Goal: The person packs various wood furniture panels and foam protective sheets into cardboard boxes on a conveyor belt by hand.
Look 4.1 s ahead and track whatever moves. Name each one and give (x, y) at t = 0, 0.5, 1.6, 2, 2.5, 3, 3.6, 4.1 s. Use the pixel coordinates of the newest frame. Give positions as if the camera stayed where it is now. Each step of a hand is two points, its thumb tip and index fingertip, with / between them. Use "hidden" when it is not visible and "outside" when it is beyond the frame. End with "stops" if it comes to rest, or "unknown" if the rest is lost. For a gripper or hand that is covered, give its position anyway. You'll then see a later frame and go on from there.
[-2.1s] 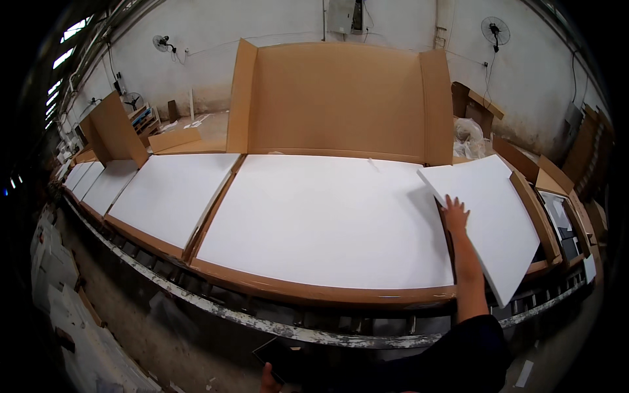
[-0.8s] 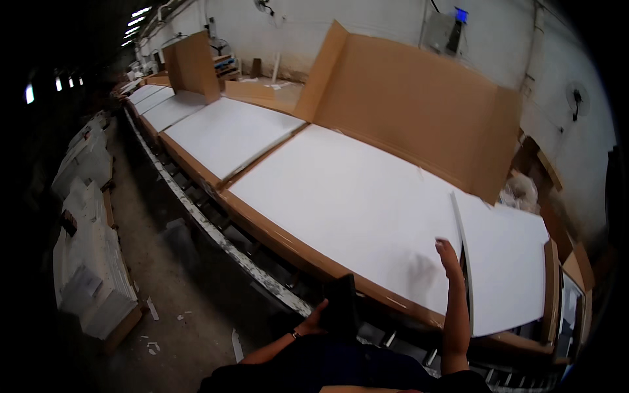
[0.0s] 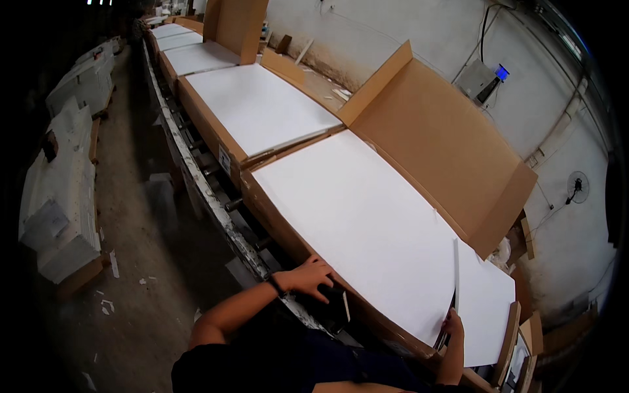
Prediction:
bunch of small black wood panels: (330, 305) (328, 313) (325, 197) (262, 250) (292, 261) (372, 321) (380, 358) (399, 361)
large white foam sheet: (366, 226) (370, 234) (411, 155) (429, 176) (403, 192) (422, 206) stops
left hand: (325, 304)/(326, 289) (322, 317)/(321, 303) (306, 206)/(309, 196) (249, 244)/(251, 239) (284, 255)/(287, 250) (368, 314)/(383, 307) (379, 361)/(385, 351) (398, 353)/(404, 343)
right hand: (452, 306)/(446, 312) (469, 307)/(454, 311) (433, 279)/(418, 273) (372, 218)/(373, 220) (327, 228)/(318, 225) (413, 341)/(424, 324) (400, 344)/(419, 316) (429, 333)/(448, 322)

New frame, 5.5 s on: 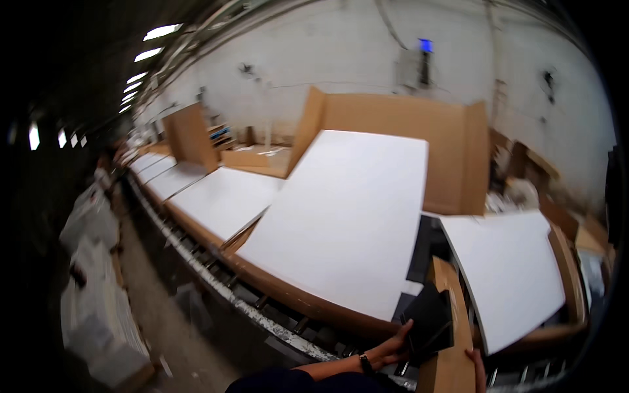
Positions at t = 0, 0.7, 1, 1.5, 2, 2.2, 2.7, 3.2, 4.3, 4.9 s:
bunch of small black wood panels: (429, 320) (351, 313) (302, 306) (371, 293) (383, 322) (376, 316) (381, 319) (383, 322) (390, 332) (404, 333)
long taped cardboard packet: (450, 329) (431, 301) (420, 299) (405, 278) stops
small white foam strip: hidden (443, 272) (443, 272) (443, 272) (442, 272) (434, 260) (428, 255) (423, 264) stops
left hand: (411, 319)/(429, 328) (336, 309)/(361, 307) (290, 302)/(315, 297) (356, 285)/(372, 284) (370, 315)/(373, 309) (369, 310)/(372, 304) (373, 309)/(375, 305) (373, 316)/(377, 310) (379, 327)/(384, 319) (389, 331)/(397, 321)
right hand: (476, 348)/(462, 348) (437, 321)/(444, 305) (420, 302)/(436, 280) (420, 275)/(424, 268) (430, 276)/(438, 273) (421, 272)/(422, 269) (416, 264)/(415, 255) (422, 270)/(434, 264) (425, 274)/(448, 253) (434, 257)/(443, 246)

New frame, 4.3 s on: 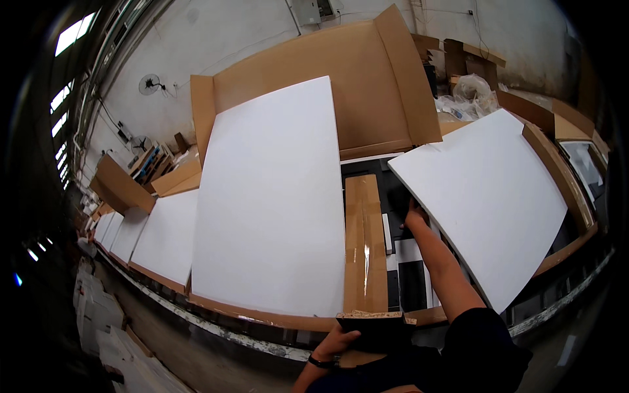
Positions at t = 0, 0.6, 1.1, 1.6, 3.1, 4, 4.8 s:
bunch of small black wood panels: (374, 330) (387, 333) (378, 313) (376, 310) (239, 343) (167, 329) (170, 290)
left hand: (358, 331)/(362, 316) (368, 336)/(375, 320) (350, 315)/(360, 299) (344, 312)/(353, 298) (225, 350)/(218, 333) (165, 333)/(163, 323) (167, 293)/(169, 285)
right hand: (399, 228)/(416, 196) (400, 211)/(407, 194) (401, 295)/(399, 278) (389, 220)/(391, 214) (248, 363)/(250, 331) (199, 263)/(203, 250) (200, 265)/(202, 255)

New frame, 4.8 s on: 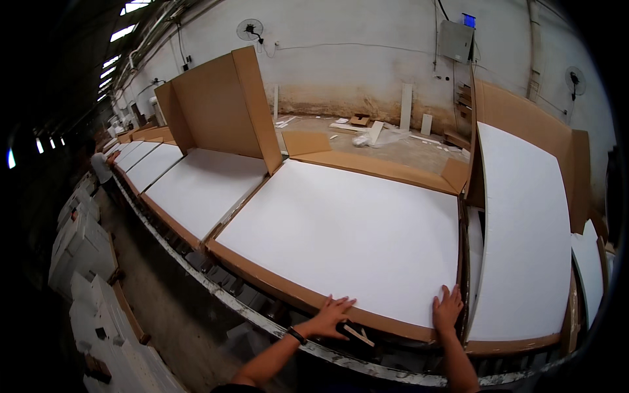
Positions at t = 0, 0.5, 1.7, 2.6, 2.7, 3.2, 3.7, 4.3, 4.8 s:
bunch of small black wood panels: (355, 334) hidden (350, 345) (337, 344) (336, 343) (279, 331) (260, 336) (374, 352) (389, 358)
large white foam sheet: (349, 236) (349, 236) (333, 224) (351, 203) (388, 185) (346, 217) (349, 232) stops
left hand: (347, 338)/(347, 323) (357, 341)/(364, 329) (346, 346)/(352, 343) (332, 349)/(344, 337) (328, 343)/(337, 331) (262, 335)/(278, 317) (244, 335)/(255, 319) (363, 356)/(376, 340) (380, 355)/(390, 343)
right hand: (437, 301)/(447, 288) (441, 306)/(452, 297) (447, 300)/(461, 286) (543, 279)/(534, 271) (558, 315)/(547, 302) (317, 323)/(325, 318) (388, 308)/(395, 298) (421, 325)/(427, 323) (419, 321)/(424, 305)

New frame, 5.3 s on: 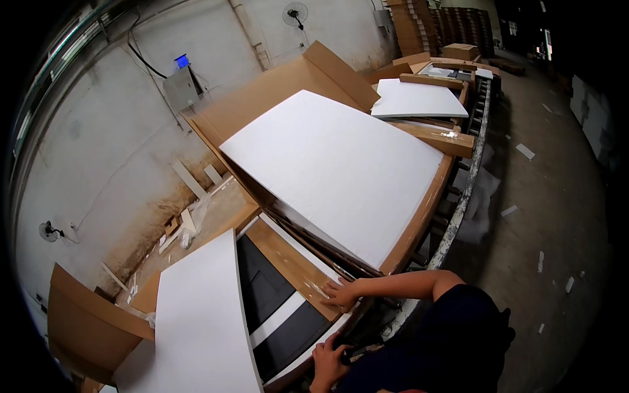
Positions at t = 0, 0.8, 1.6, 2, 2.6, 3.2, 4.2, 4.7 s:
bunch of small black wood panels: (356, 352) (368, 351) (357, 323) (334, 323) (319, 290) (338, 342) (288, 362) (255, 272)
long taped cardboard packet: (293, 267) (293, 267) (293, 262) (276, 267) (280, 256) (291, 262) (289, 300) (281, 301)
left hand: (352, 358)/(350, 347) (360, 359)/(356, 347) (360, 349)/(357, 340) (341, 337)/(332, 321) (299, 297)/(313, 284) (316, 354)/(331, 339) (258, 371)/(267, 347) (246, 283)/(251, 268)
right hand: (344, 312)/(321, 301) (352, 308)/(324, 297) (351, 299)/(327, 289) (327, 288)/(324, 266) (300, 253)/(294, 255) (288, 266)/(283, 249) (273, 275)/(274, 264) (272, 281)/(270, 268)

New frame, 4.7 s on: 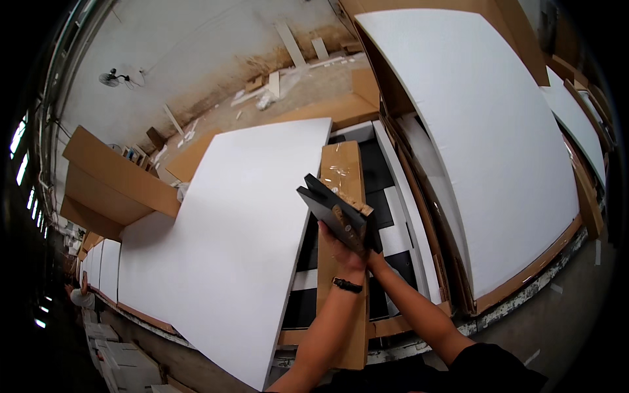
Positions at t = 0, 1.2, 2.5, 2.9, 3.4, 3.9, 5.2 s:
bunch of small black wood panels: (337, 213) (329, 214) (323, 217) (335, 213) (274, 289) (250, 369) (348, 361)
small white foam strip: (395, 206) (393, 206) (394, 289) stops
left hand: (318, 222)/(335, 204) (309, 223)/(335, 208) (318, 224)/(330, 205) (309, 225)/(330, 205) (252, 294)/(272, 275) (248, 371)/(246, 360) (313, 376)/(326, 361)
right hand: (350, 230)/(356, 208) (389, 216)/(398, 202) (390, 210)/(395, 200) (382, 205)/(392, 210) (390, 194)/(401, 197) (390, 202)/(401, 195) (397, 167)/(395, 147)

